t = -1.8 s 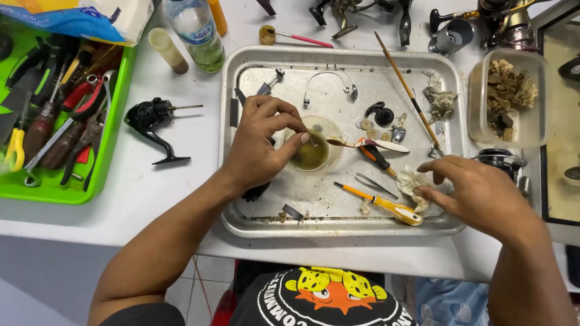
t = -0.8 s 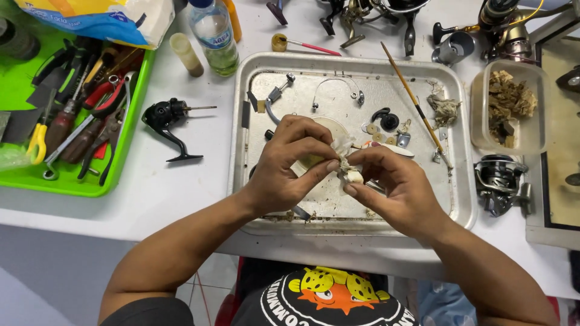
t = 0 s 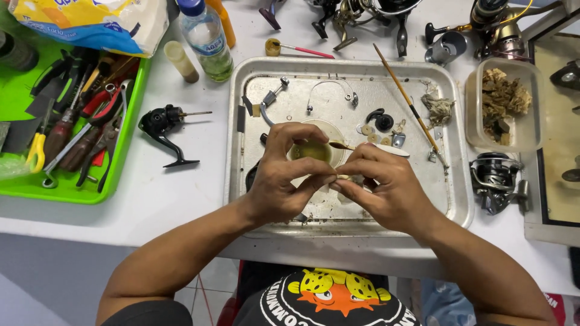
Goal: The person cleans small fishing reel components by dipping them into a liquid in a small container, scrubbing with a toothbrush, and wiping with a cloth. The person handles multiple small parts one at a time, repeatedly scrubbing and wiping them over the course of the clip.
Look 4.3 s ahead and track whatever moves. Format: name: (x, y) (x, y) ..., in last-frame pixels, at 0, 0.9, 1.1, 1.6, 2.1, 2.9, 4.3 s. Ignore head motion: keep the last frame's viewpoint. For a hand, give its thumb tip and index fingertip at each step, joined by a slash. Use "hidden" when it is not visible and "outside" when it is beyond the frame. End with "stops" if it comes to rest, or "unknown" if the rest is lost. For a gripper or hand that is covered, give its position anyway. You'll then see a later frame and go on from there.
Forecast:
stained white wiping cloth: (343, 180) (346, 173) (349, 200) (362, 179) (363, 158) (345, 179) hidden
left hand: (333, 172)/(332, 175) (329, 178)/(329, 179) (328, 189)/(337, 195) (337, 183)/(340, 182) (332, 173)/(329, 170) (334, 174)/(331, 162) (337, 173)/(339, 174)
right hand: (332, 181)/(330, 175) (355, 176)/(347, 175) (348, 194)/(332, 196) (357, 175)/(356, 177) (372, 149)/(357, 146) (343, 172)/(336, 173) (352, 167)/(346, 166)

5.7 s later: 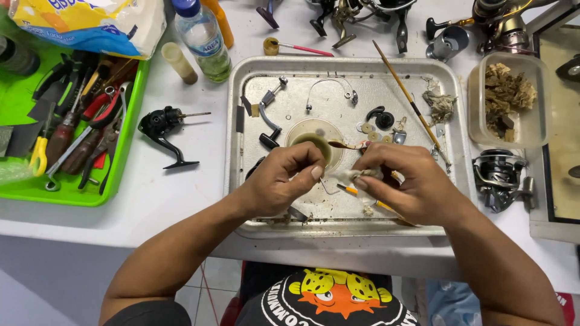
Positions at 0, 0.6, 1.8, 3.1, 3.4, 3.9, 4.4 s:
stained white wiping cloth: (362, 176) (359, 183) (335, 181) (322, 176) (318, 168) (329, 172) (333, 193)
thin bent wire piece: (328, 189) (341, 183) hidden (344, 171) (334, 156) (346, 166) (420, 170)
left hand: (322, 168)/(324, 177) (337, 182)/(337, 184) (335, 171)/(336, 178) (325, 173)/(324, 165) (322, 164)/(321, 156) (336, 173)/(337, 155) (336, 196)/(342, 190)
right hand: (360, 182)/(354, 176) (349, 178)/(350, 174) (348, 176)/(345, 172) (364, 162)/(342, 161) (366, 160)/(345, 157) (358, 166)/(353, 161) (430, 166)/(431, 166)

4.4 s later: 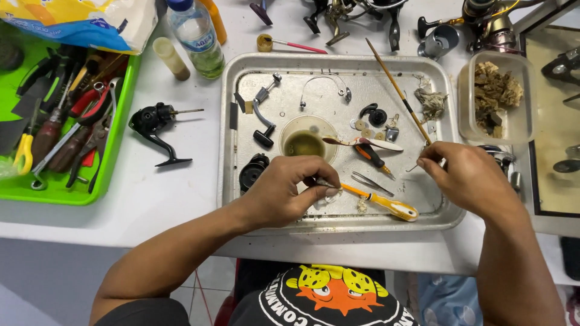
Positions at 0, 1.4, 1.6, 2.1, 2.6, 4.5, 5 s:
stained white wiping cloth: (328, 191) hidden hidden hidden hidden (300, 147) (302, 154)
left hand: (331, 194)/(337, 188) (337, 189)/(354, 149) (340, 192)/(354, 151) (335, 200)/(369, 183) (334, 201)/(363, 177) (314, 155)/(314, 130) (318, 157)/(320, 138)
right hand: (422, 164)/(423, 164) (383, 196)/(363, 151) (389, 201)/(364, 151) (382, 174)/(387, 172) (401, 187)/(392, 155) unknown

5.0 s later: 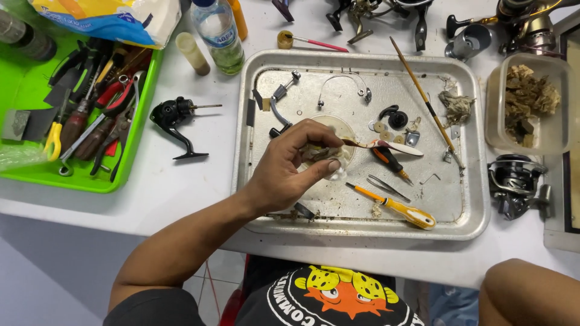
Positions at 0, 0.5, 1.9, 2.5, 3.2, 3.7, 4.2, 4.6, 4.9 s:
stained white wiping cloth: (321, 158) (344, 168) (431, 157) (424, 194) stops
toothbrush: (379, 144) (379, 144) (379, 144) (379, 144) (382, 138) (425, 120) (443, 113) (444, 114) (413, 132)
left hand: (336, 161)/(339, 142) (339, 177)/(337, 157) (323, 140)/(323, 125) (319, 138)/(317, 124) (314, 147)/(320, 141) (331, 147)/(309, 149) (332, 146)/(319, 149) (325, 149)/(321, 150) (331, 138)/(311, 146)
right hand: (520, 291)/(498, 251) (348, 185)/(354, 164) (440, 169)/(438, 155) (411, 177)/(406, 163) (385, 152)/(390, 144) (413, 144)/(417, 137) (423, 141)/(430, 132) (422, 142)/(429, 134) (415, 158)/(413, 142)

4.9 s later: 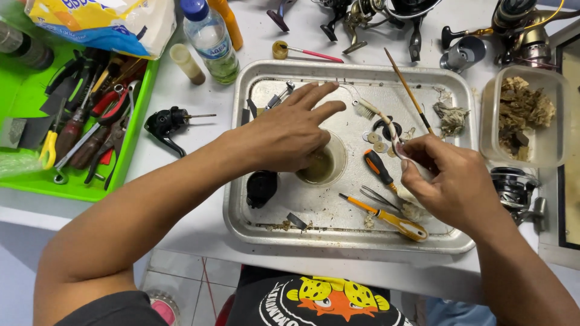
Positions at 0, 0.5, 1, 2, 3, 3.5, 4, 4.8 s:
toothbrush: (397, 145) (374, 166) (360, 171) (351, 162) (338, 170) (353, 169) (366, 163) (353, 175)
left hand: (319, 147)/(299, 154) (315, 149)/(313, 147) (320, 155)/(312, 158) (313, 156)/(303, 157) (319, 159)/(307, 164) (312, 160)/(308, 158) (308, 157)/(307, 154) (313, 157)/(322, 149)
right hand: (403, 167)/(402, 151) (392, 193)/(384, 168) (381, 200)/(368, 174) (366, 182)/(358, 160) (354, 190)/(354, 182) (362, 192)/(363, 167) (385, 183)/(377, 165) (372, 194)/(362, 173)

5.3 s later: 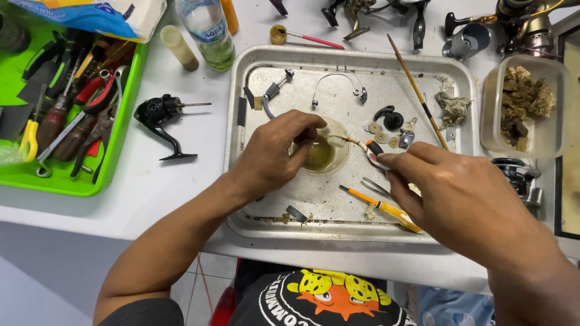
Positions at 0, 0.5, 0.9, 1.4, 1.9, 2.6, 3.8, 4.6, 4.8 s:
toothbrush: (372, 157) (363, 153) (356, 159) (360, 160) (362, 158) (364, 162) (350, 153) (363, 155) (342, 159)
left hand: (309, 144)/(324, 125) (310, 136)/(294, 144) (321, 127)/(303, 139) (321, 138)/(317, 131) (322, 138)/(322, 135) (316, 150)/(313, 141) (318, 147)/(307, 146) (307, 141)/(311, 138) (313, 142)/(312, 142)
right hand: (389, 178)/(382, 159) (369, 170)/(371, 160) (380, 170)/(380, 175) (372, 181)/(367, 163) (380, 166)/(363, 150) (375, 178)/(376, 166) (357, 169)/(361, 159) (378, 174)/(375, 162) (353, 175)/(354, 165)

